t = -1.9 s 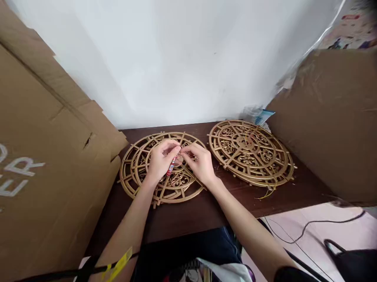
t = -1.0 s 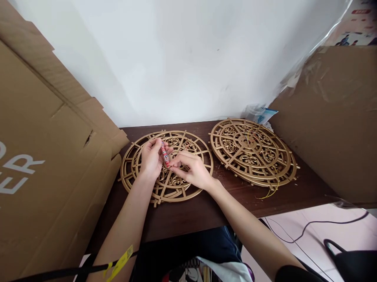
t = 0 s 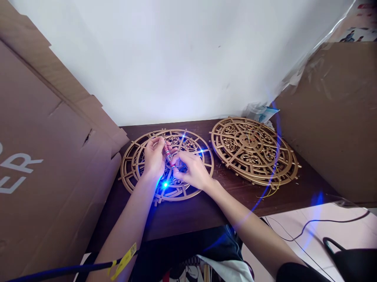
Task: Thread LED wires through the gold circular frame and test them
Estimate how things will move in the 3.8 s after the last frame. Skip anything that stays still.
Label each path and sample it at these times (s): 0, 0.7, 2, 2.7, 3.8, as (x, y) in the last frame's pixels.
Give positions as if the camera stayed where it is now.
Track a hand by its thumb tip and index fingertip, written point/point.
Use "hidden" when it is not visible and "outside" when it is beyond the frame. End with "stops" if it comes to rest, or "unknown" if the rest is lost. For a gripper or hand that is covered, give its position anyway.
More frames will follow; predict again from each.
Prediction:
red AA battery: (168, 154) (168, 155) hidden (166, 151) (162, 150)
thin gold LED wire: (170, 172) (171, 172) (181, 150) (177, 149) (176, 150)
left hand: (166, 135)/(162, 139) (165, 134)/(161, 139) (177, 151)/(178, 154) (173, 149)/(175, 150) (174, 146)/(174, 149)
right hand: (176, 170)/(173, 167) (175, 169)/(171, 167) (187, 151)/(185, 141) (184, 155)/(178, 151) (179, 156)/(180, 155)

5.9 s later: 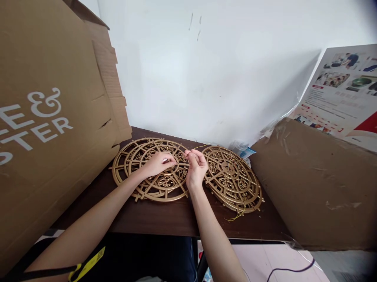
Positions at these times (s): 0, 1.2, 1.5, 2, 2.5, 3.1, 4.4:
red AA battery: hidden (160, 155) (157, 163) (159, 158) (157, 162) (157, 162) (161, 157)
thin gold LED wire: (190, 151) (173, 153) (172, 153) (173, 155) stops
left hand: (177, 163)/(177, 166) (175, 154)/(176, 154) stops
right hand: (190, 153)/(192, 151) (172, 158)/(171, 157) (172, 159)/(171, 160) (172, 158)/(171, 160) (170, 159)/(171, 159) (170, 160)/(170, 160) (175, 156)/(175, 157)

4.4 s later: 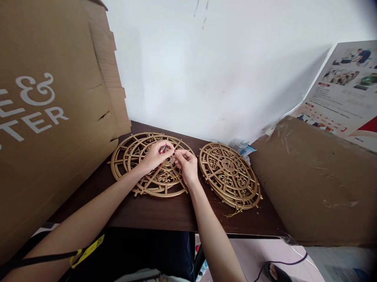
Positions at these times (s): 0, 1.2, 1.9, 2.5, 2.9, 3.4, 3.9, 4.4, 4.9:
red AA battery: (161, 152) (166, 151) (169, 153) (168, 153) (166, 154) (157, 158) (154, 154) (157, 155) (161, 157)
thin gold LED wire: (174, 151) (177, 151) (177, 154) (177, 154) (177, 155) (178, 165) (156, 172) (156, 172) (157, 176)
left hand: (175, 150)/(174, 151) (173, 148)/(176, 142) (178, 154)/(178, 143) (178, 154)/(177, 148) (178, 154)/(176, 152) (168, 141)/(164, 142) (158, 137)/(159, 136) (161, 139)/(160, 139) (166, 140)/(164, 142)
right hand: (175, 152)/(175, 153) (181, 150)/(180, 152) (177, 151)/(177, 153) (177, 152)/(176, 153) (177, 152)/(176, 153) (175, 153)/(174, 155) (155, 170)/(156, 173) (157, 169)/(160, 175) (160, 171)/(164, 176)

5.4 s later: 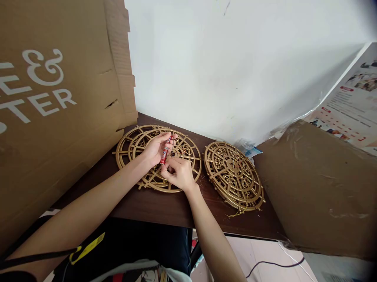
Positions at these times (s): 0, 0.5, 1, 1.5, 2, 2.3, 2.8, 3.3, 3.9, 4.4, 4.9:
red AA battery: (166, 151) (164, 150) (162, 154) (167, 153) (168, 153) (163, 157) (166, 153) (167, 154) (157, 154) (158, 159) (157, 160)
thin gold LED wire: (161, 171) (180, 147) (186, 148) (196, 158) (193, 155) (191, 150) (197, 145) (196, 148) (182, 144) (177, 151) (178, 150)
left hand: (173, 134)/(171, 136) (178, 136)/(173, 138) (179, 140)/(176, 138) (184, 155)/(185, 155) (183, 158)/(186, 153) (183, 155)/(185, 152) (185, 156)/(186, 147) (181, 156)/(184, 153) (177, 141)/(176, 144) (179, 140)/(177, 143) (178, 149)/(174, 131)
right hand: (165, 166)/(168, 173) (181, 152)/(179, 154) (192, 146)/(188, 153) (216, 144)/(214, 150) (208, 145)/(207, 145) (203, 147)/(207, 144) (220, 150)/(222, 146) (222, 153)/(224, 145) (186, 148)/(187, 138) (175, 156)/(176, 158) (177, 152)/(177, 160)

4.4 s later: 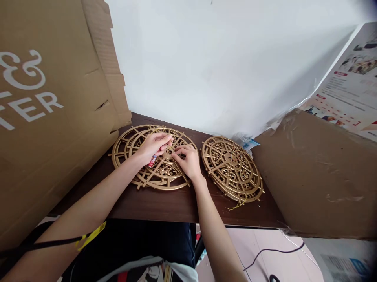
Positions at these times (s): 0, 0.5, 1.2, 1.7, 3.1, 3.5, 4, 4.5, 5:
left hand: (174, 137)/(173, 140) (174, 146)/(169, 129) (176, 147)/(178, 147) (177, 149)/(179, 149) stops
right hand: (172, 154)/(173, 156) (173, 150)/(173, 158) (173, 149)/(172, 149) (179, 146)/(176, 150) (179, 147)/(183, 141) (175, 147)/(177, 148) (176, 147)/(177, 147) (176, 148)/(178, 147) (178, 147)/(181, 146)

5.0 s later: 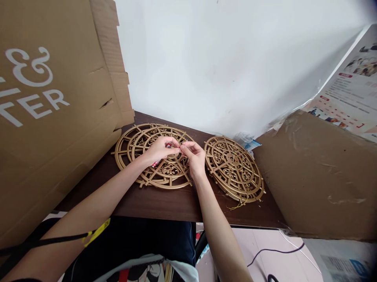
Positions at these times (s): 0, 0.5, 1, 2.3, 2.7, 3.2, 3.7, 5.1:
red AA battery: (157, 161) (157, 162) (157, 158) (160, 157) (161, 155) (163, 155) (165, 154) (170, 143)
left hand: (181, 151)/(179, 150) (180, 149)/(179, 151) (180, 145)/(180, 145) (175, 145)/(176, 140) (170, 145)/(172, 137) (174, 143)/(174, 134) (180, 142)/(179, 139) (182, 148)/(181, 143)

